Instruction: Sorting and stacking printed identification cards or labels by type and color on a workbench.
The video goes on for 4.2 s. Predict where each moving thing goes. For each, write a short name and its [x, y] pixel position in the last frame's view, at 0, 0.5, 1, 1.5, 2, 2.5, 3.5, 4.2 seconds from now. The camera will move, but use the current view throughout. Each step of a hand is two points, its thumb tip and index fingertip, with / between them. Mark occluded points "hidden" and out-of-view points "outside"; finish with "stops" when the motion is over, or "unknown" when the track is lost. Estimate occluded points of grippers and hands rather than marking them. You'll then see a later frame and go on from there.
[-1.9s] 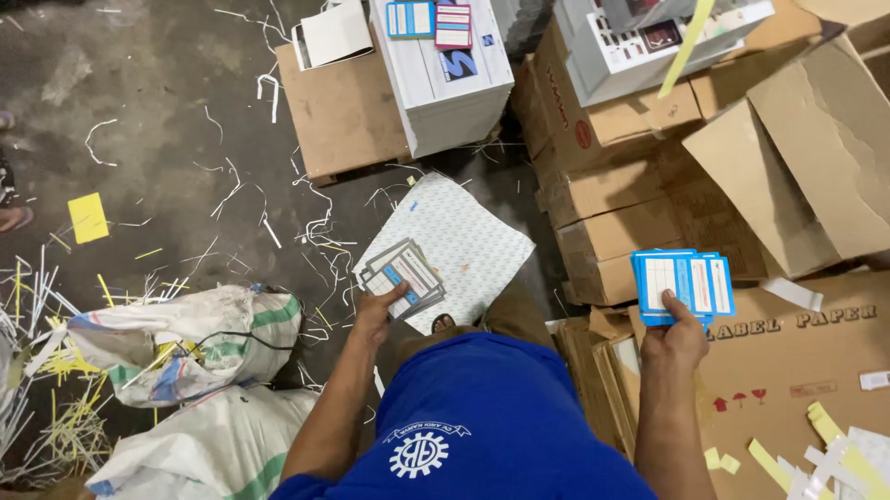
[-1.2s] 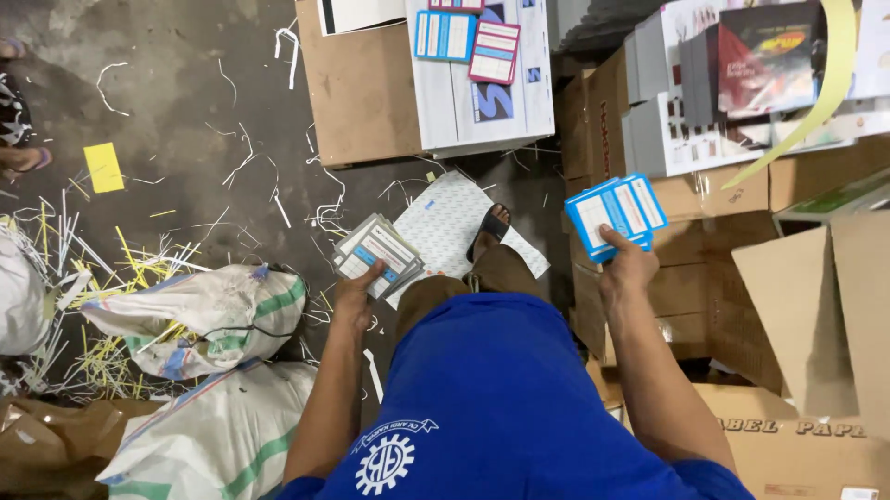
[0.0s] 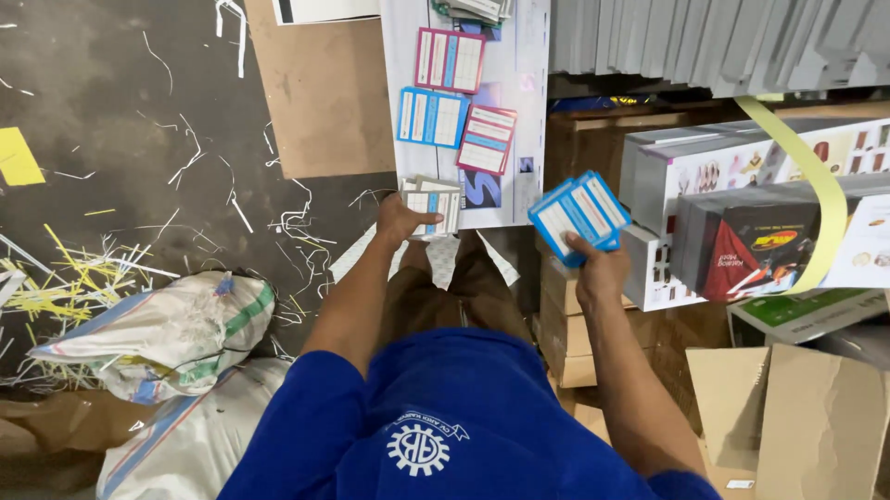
gray-bordered card stack: [431, 208] [446, 190] [453, 175] [453, 166] [449, 174] [462, 179] stops
fanned blue-bordered card stack: [580, 217] [532, 48] [534, 52] [535, 51] [539, 71] stops
magenta-bordered card stack: [487, 139] [487, 139] [487, 139] [487, 139] [487, 139] [507, 144] [518, 140] [512, 138]
left hand: [448, 221]/[423, 203] [454, 221]/[427, 207] [462, 215]/[424, 188] [451, 210]/[418, 177] [443, 199]/[413, 181] [416, 208]/[398, 190] [384, 215]/[369, 200] [391, 218]/[376, 202]
right hand: [565, 233]/[594, 229] [526, 92]/[548, 82] [537, 96]/[573, 83] [548, 97]/[585, 74] [538, 147]/[552, 135] [492, 171]/[532, 165] [485, 166]/[540, 161] [486, 167]/[539, 158]

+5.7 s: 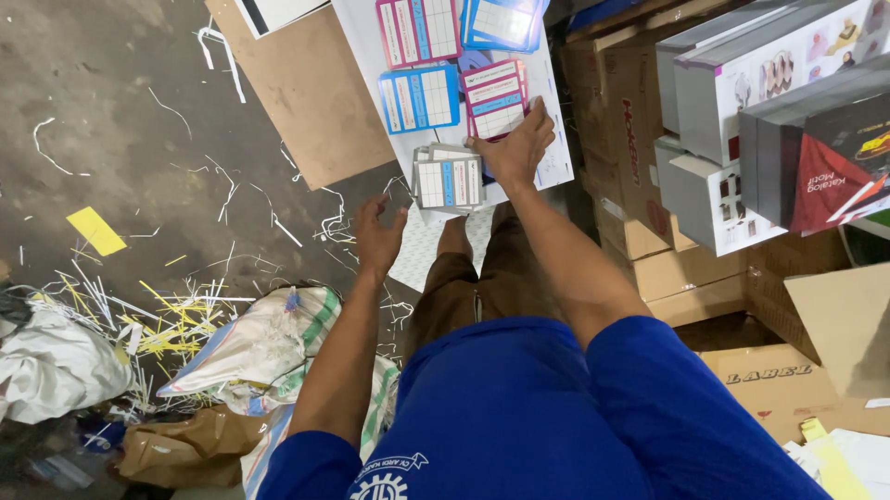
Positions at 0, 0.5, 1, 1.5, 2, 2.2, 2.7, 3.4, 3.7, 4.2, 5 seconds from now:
magenta-bordered card stack: [496, 100] [494, 99] [487, 100] [483, 111] [497, 116] [504, 114] [514, 110] [517, 114] [516, 112] [536, 138] [521, 157]
left hand: [406, 211]/[389, 196] [412, 203]/[396, 186] [423, 190]/[409, 172] [423, 184]/[408, 166] [444, 165]/[436, 144] [477, 147]/[463, 127] [512, 140]/[480, 123] [510, 143]/[482, 123] [507, 144]/[484, 123] [527, 144]/[520, 132] [491, 164]/[500, 151]
right hand: [474, 142]/[537, 98] [474, 135]/[524, 98] [473, 136]/[523, 91] [494, 130]/[514, 120] [526, 126]/[540, 117] [525, 128]/[542, 116] [524, 131]/[538, 116] [528, 129]/[538, 114] [531, 128]/[534, 113] [557, 147]/[538, 121] [548, 158]/[526, 141]

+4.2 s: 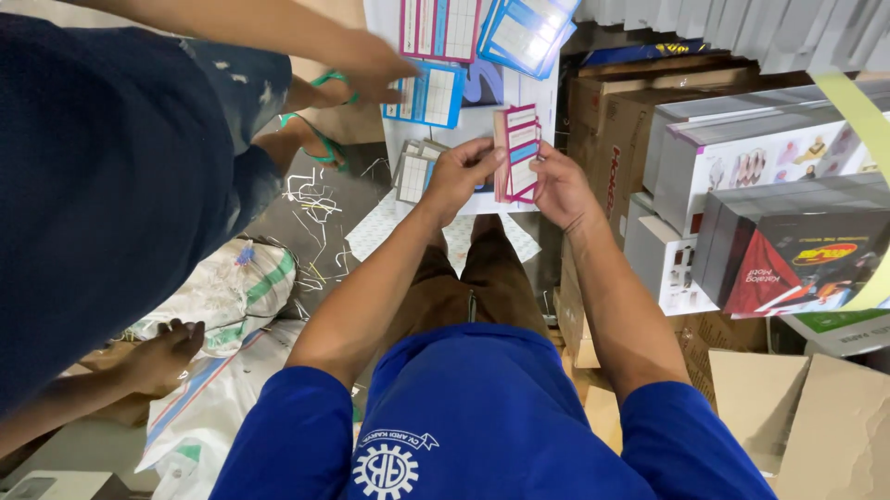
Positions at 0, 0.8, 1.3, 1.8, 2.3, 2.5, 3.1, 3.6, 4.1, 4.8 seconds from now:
magenta-bordered card stack: [517, 153] [497, 165] [464, 156] [430, 177] [427, 175] [431, 212] [456, 302] [404, 295] [360, 271] [332, 271]
magenta-bordered card stack: [439, 25] [439, 25] [439, 25] [439, 25] [439, 25] [439, 25] [439, 25] [439, 25] [439, 25] [414, 24]
left hand: [507, 154]/[504, 142] [469, 161]/[481, 152] [443, 159]/[455, 152] [375, 184]/[411, 145] [432, 194]/[433, 158] [417, 222]/[442, 197] [429, 291]/[472, 274] [414, 292]/[419, 256] [343, 261]/[372, 243] [318, 266]/[346, 242]
right hand: [534, 167]/[523, 138] [523, 173]/[507, 151] [489, 165]/[487, 121] [463, 191]/[450, 129] [447, 190]/[445, 148] [451, 211]/[432, 132] [464, 283]/[438, 268] [418, 279]/[376, 239] [434, 95]/[430, 58] [453, 58]/[426, 4]

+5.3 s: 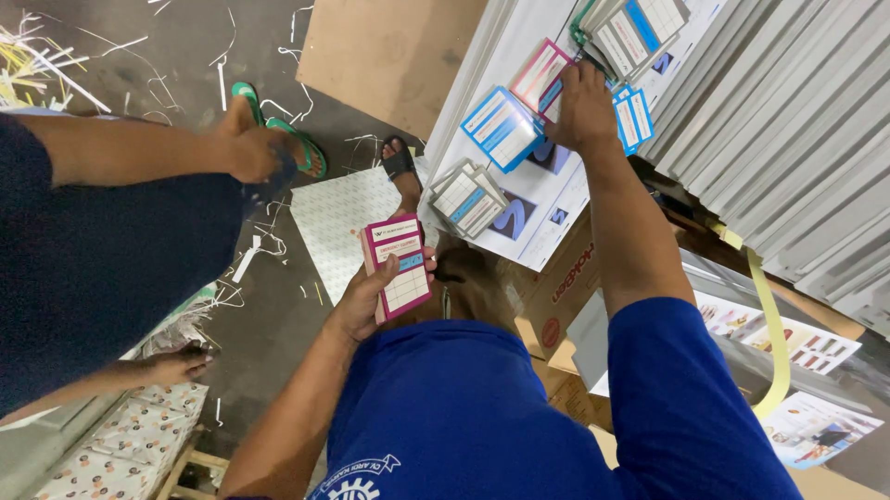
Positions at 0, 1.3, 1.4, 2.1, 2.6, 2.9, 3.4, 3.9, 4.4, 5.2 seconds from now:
magenta-bordered card stack: [396, 267] [400, 269] [400, 269] [375, 212] [353, 196] [344, 200] [353, 207] [362, 207] [368, 208] [376, 208]
left hand: [394, 260]/[413, 238] [398, 261]/[416, 241] [396, 262]/[415, 241] [303, 194]/[388, 156] [275, 185]/[363, 138] [260, 185]/[352, 132] [276, 194]/[364, 154] [290, 196]/[378, 147] [297, 192]/[378, 147] [306, 189]/[386, 149]

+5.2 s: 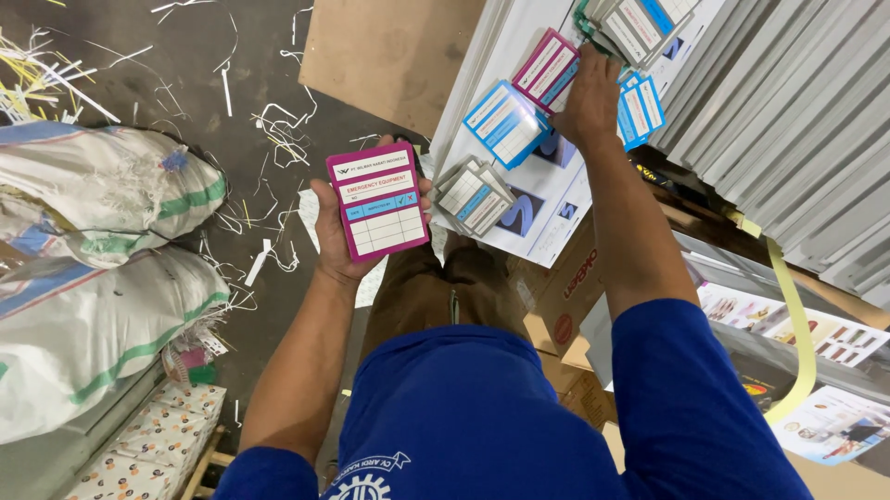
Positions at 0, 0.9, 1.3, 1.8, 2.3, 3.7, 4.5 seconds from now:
magenta-bordered card stack: [380, 201] [385, 204] [385, 204] [386, 204] [385, 200] [413, 196] [435, 281]
magenta-bordered card stack: [549, 72] [549, 70] [548, 70] [547, 69] [548, 72] [585, 104] [512, 222]
left hand: [308, 183]/[389, 140] [316, 184]/[395, 142] [318, 185]/[398, 146] [319, 183]/[399, 146] [314, 166]/[403, 148] [352, 183]/[416, 125] [440, 258]/[479, 250]
right hand: [551, 116]/[583, 45] [549, 110]/[584, 47] [547, 113]/[584, 47] [545, 111]/[583, 45] [542, 118]/[583, 55] [573, 122]/[600, 97] [525, 244]/[532, 186]

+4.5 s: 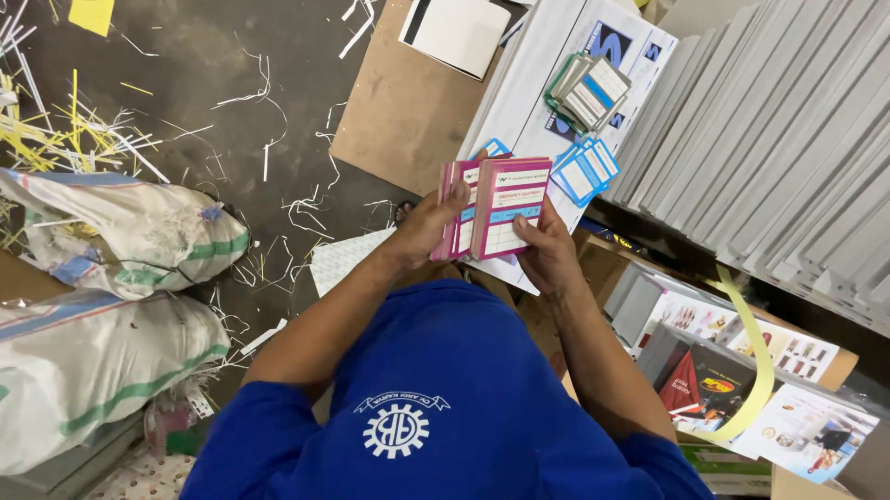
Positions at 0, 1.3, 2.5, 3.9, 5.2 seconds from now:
magenta-bordered card stack: [459, 210] [462, 212] [466, 250] [486, 230] [557, 209]
magenta-bordered card stack: [510, 208] [540, 219] [485, 250] [507, 239] [559, 202]
left hand: [465, 182]/[489, 194] [457, 216]/[462, 200] [482, 269]/[491, 160] [456, 226]/[483, 145] [547, 212]/[547, 169]
right hand: [520, 221]/[524, 184] [547, 234]/[549, 211] [494, 264]/[473, 236] [513, 256]/[523, 197] [549, 212]/[580, 205]

